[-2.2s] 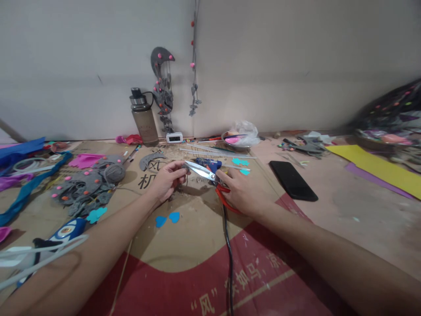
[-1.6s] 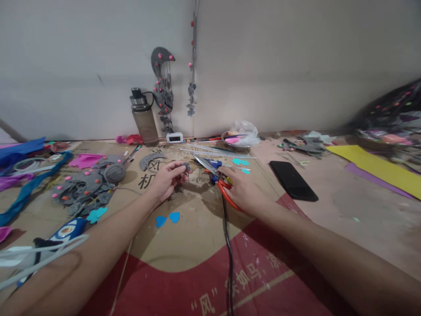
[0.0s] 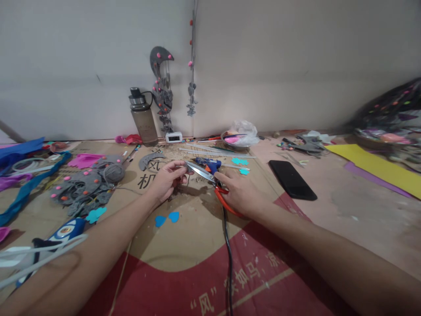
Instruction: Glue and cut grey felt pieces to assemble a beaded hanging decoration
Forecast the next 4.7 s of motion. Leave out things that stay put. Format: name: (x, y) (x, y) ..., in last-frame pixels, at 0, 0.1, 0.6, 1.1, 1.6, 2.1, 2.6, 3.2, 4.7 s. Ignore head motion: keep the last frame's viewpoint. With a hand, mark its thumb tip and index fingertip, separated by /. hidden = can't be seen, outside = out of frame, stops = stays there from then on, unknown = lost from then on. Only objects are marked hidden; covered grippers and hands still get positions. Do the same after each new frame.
left hand: (188, 169)/(187, 166) (188, 168)/(187, 166) (186, 168)/(187, 165) (186, 169)/(187, 165) (188, 170)/(189, 170) (188, 170)/(188, 172) (188, 171)/(188, 172) (185, 169)/(185, 166) (189, 175)/(189, 174)

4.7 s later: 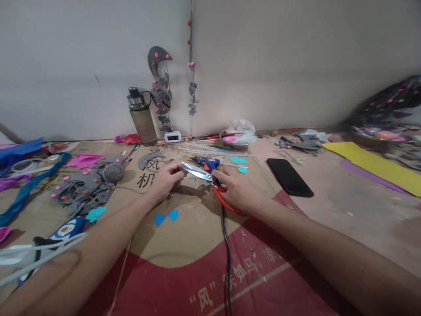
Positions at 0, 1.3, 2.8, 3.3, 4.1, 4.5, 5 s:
left hand: (187, 173)/(187, 173) (188, 170)/(188, 168) (183, 169)/(183, 169) (183, 166)/(182, 166) (179, 162)/(179, 158) (177, 160)/(179, 157) (180, 162)/(180, 158)

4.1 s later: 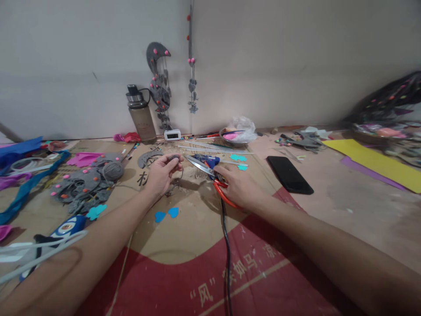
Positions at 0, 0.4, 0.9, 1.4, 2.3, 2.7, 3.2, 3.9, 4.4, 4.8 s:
left hand: (179, 160)/(179, 156) (177, 158)/(179, 155) (180, 160)/(180, 156) (181, 160)/(181, 157) (181, 161)/(180, 159) (182, 162)/(179, 159) (183, 165)/(181, 160) (185, 165)/(185, 163) stops

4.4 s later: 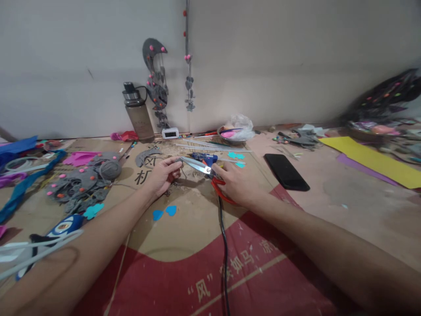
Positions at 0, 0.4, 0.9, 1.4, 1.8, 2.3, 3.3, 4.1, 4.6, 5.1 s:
small grey felt piece with yarn: (182, 161) (181, 163) (179, 162) (180, 163) (181, 163) (175, 161) (185, 165) stops
left hand: (182, 164)/(183, 161) (183, 164)/(183, 162) (183, 166)/(184, 165) (185, 169)/(185, 169) (184, 166)/(182, 166) (180, 162)/(179, 163) (189, 170)/(190, 166) (189, 166)/(189, 170) (189, 169)/(189, 167) (190, 170)/(190, 170)

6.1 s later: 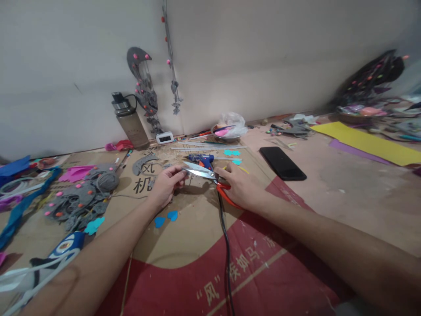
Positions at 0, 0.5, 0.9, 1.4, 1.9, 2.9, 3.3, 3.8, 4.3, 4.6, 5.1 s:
small grey felt piece with yarn: (185, 171) (185, 173) (185, 173) (186, 172) (182, 168) stops
left hand: (187, 172)/(187, 172) (189, 178)/(189, 176) (190, 177)/(189, 178) (190, 176)/(189, 178) (186, 172)/(187, 170) (181, 170)/(184, 160) (183, 171)/(183, 160) (183, 170)/(185, 161) (180, 167)/(182, 160) (181, 168)/(180, 159) (182, 170)/(178, 162)

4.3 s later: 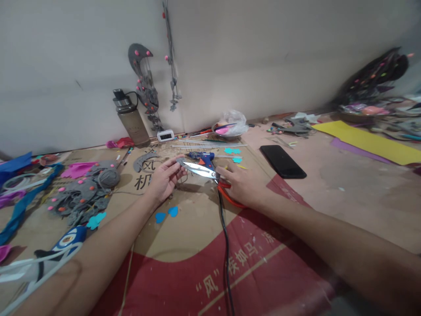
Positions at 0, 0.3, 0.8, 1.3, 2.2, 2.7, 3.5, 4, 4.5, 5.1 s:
red and yellow handled scissors: (216, 176) (216, 176) (217, 175) (216, 174) (218, 177) (217, 188) (215, 172) stops
small grey felt piece with yarn: (181, 162) (181, 161) (182, 163) (182, 163) (176, 162) (174, 161) (183, 166) (183, 167) stops
left hand: (181, 164)/(182, 157) (181, 165)/(181, 156) (182, 166)/(179, 159) (183, 166)/(177, 161) (177, 162)/(172, 157) (174, 162)/(171, 159) (184, 167)/(181, 165) (184, 167)/(182, 166) stops
right hand: (224, 180)/(218, 173) (224, 180)/(218, 173) (224, 179)/(219, 171) (225, 179)/(218, 172) (221, 183)/(218, 175) (218, 195)/(214, 186) (225, 175)/(217, 166) stops

